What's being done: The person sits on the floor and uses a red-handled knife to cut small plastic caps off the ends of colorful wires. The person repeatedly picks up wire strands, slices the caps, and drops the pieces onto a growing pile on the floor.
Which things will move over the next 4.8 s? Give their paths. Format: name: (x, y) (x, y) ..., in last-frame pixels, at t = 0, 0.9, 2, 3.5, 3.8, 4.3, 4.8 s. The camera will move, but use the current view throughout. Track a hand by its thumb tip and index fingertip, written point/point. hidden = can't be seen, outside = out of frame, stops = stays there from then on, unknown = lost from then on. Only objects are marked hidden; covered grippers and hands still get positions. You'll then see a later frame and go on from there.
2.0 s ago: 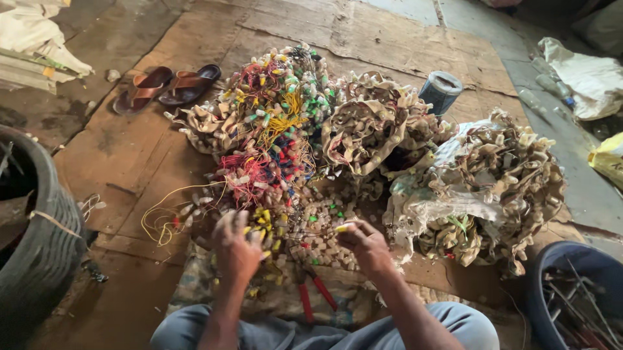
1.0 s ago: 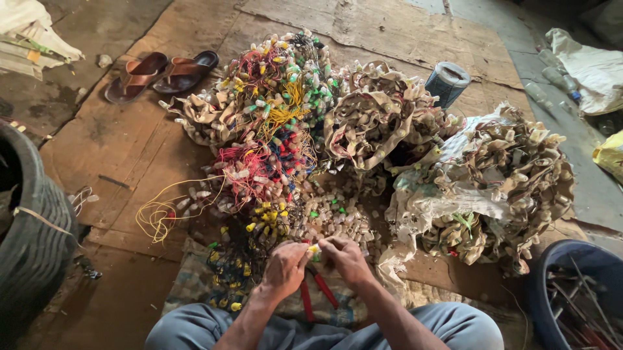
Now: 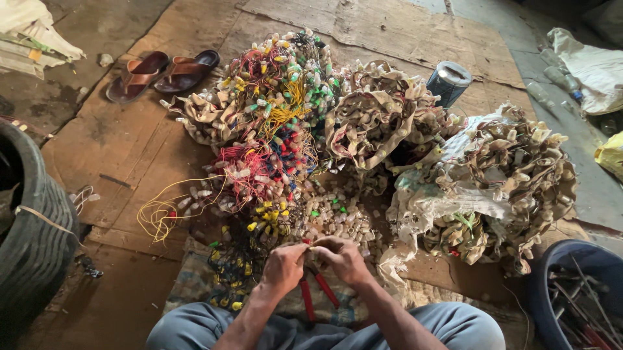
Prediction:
red-handled cutters: (309, 275) (309, 275) (312, 268) (310, 267) (311, 266) (328, 254) (333, 256)
left hand: (303, 253)/(307, 247) (307, 255)/(307, 233) (281, 232)/(283, 233) (282, 233)/(282, 235) (282, 234)/(283, 236) (277, 229)/(280, 232) (276, 233)/(274, 225)
right hand: (319, 249)/(315, 245) (323, 239)/(316, 239) (319, 289)/(320, 289) (314, 289)/(317, 287) (311, 285)/(319, 280) (325, 261)/(327, 271) (334, 260)/(337, 262)

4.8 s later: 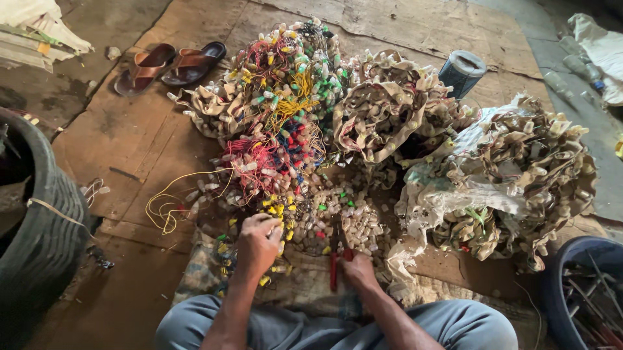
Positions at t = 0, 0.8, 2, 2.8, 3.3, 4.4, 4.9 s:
red-handled cutters: (339, 253) (332, 262) (332, 262) (338, 254) (332, 268) (322, 270) (327, 263)
left hand: (281, 230)/(279, 221) (287, 236)/(287, 220) (297, 243)/(296, 230) (301, 242)/(297, 237) (293, 238)/(292, 232) (290, 242)/(294, 237) (291, 237)/(293, 230)
right hand: (340, 257)/(343, 258) (298, 230)/(298, 230) (315, 237)/(310, 233) (341, 259)/(345, 263) (344, 298)/(337, 283) (329, 296)/(327, 280) (324, 276)/(328, 284)

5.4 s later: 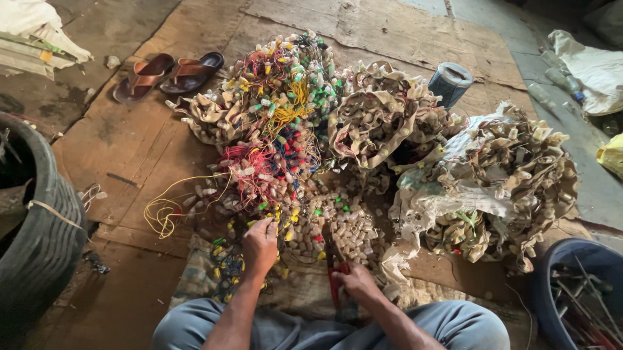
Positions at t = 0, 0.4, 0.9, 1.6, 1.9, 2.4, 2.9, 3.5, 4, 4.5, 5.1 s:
red-handled cutters: (335, 262) (340, 275) (340, 275) (340, 275) (340, 275) (340, 275) (340, 275) (340, 275) (337, 267) (341, 262) (311, 271)
left hand: (274, 221)/(272, 217) (265, 218)/(264, 215) (289, 243)/(294, 227) (287, 247)/(291, 237) (287, 246)/(292, 236) (290, 242)/(289, 235) (285, 243)/(291, 233) (286, 242)/(287, 232) (286, 237)/(284, 231) stops
right hand: (334, 272)/(335, 273) (305, 252)/(303, 230) (299, 232)/(297, 236) (298, 244)/(295, 235) (301, 243)/(298, 236) (328, 236)/(330, 217) (299, 237)/(297, 235) (301, 237)/(299, 238) (332, 270)/(347, 253) (340, 265)/(338, 283) (319, 298)/(316, 289)

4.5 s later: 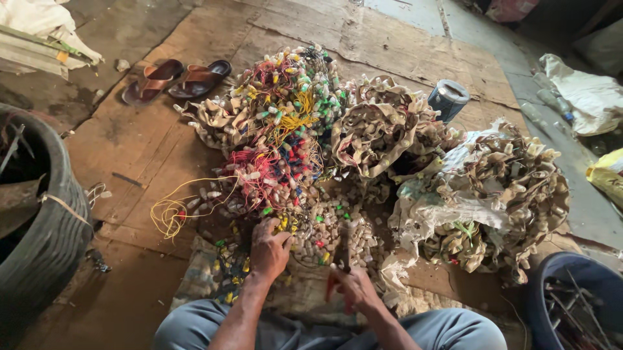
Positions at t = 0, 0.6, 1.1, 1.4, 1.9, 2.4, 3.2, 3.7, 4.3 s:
red-handled cutters: (342, 266) (313, 274) (315, 270) (319, 268) (333, 261) (333, 272) stops
left hand: (293, 240)/(288, 234) (293, 241)/(291, 235) (295, 243)/(295, 237) (292, 239)/(290, 234) (286, 236)/(283, 234) (285, 236)/(283, 233) (284, 246)/(288, 241) stops
right hand: (341, 270)/(338, 289) (319, 302)/(317, 293) (314, 291)/(323, 283) (313, 280)/(318, 295) (333, 270)/(333, 269) (295, 249)/(297, 243) (302, 240)/(302, 246) (301, 244)/(300, 248) (296, 243)/(294, 239)

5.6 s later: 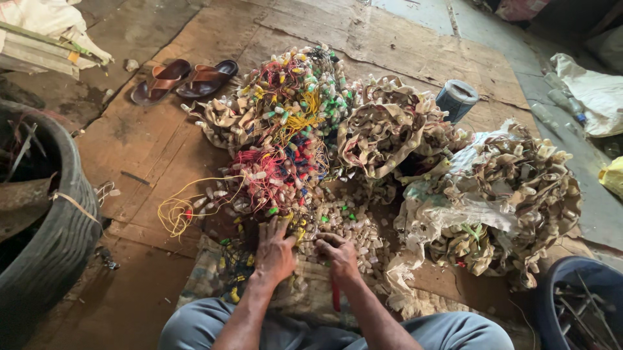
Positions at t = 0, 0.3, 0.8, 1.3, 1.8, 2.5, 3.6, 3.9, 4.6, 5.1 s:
red-handled cutters: (337, 276) (337, 276) (336, 268) (327, 265) (322, 266) (321, 266) (336, 263) stops
dark wire string with yellow caps: (263, 254) (264, 253) (262, 253) (263, 253) (262, 251) (261, 251) (265, 247) (269, 243) (272, 248) (266, 247)
left hand: (290, 253)/(298, 234) (304, 249)/(303, 242) (302, 243)/(300, 235) (301, 240)/(297, 234) (301, 241)/(298, 232) (302, 243)/(299, 236) (286, 231)/(284, 224) (284, 234)/(284, 225) (310, 258)/(311, 243) (309, 255)/(308, 249)
right hand: (319, 240)/(316, 235) (321, 247)/(324, 232) (332, 282)/(334, 284) (324, 284)/(324, 284) (318, 280)/(320, 281) (318, 282)/(321, 283) (334, 264)/(336, 269) (333, 255)/(339, 242) (309, 245)/(304, 244) (318, 240)/(317, 254)

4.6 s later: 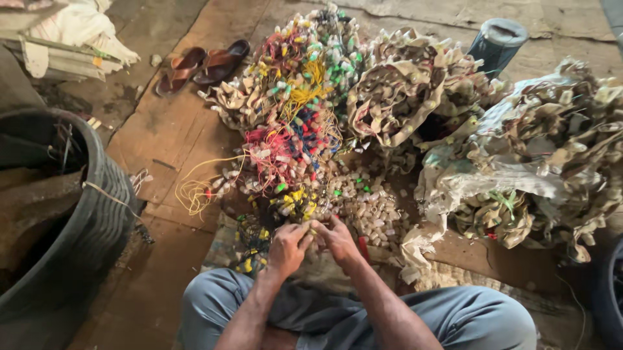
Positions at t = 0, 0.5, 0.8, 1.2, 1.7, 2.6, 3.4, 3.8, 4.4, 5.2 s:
red-handled cutters: (356, 245) (356, 245) (356, 245) (356, 245) (356, 245) (356, 245) (356, 245) (348, 244) (321, 248) (321, 250)
left hand: (311, 237)/(312, 223) (312, 234)/(311, 228) (309, 236)/(311, 224) (311, 230)/(310, 230) (311, 228)/(309, 226) (306, 229)/(305, 222) (306, 227)/(306, 223) (300, 221)/(299, 220) (293, 217)/(291, 215) (295, 222)/(295, 219)
right hand: (315, 224)/(312, 224) (322, 220)/(323, 234) (324, 226)/(321, 228) (322, 227)/(318, 220) (319, 226)/(314, 218) (321, 223)/(317, 218) (318, 226)/(318, 214) (361, 245)/(366, 240) (331, 284)/(323, 269) (326, 271)/(330, 263)

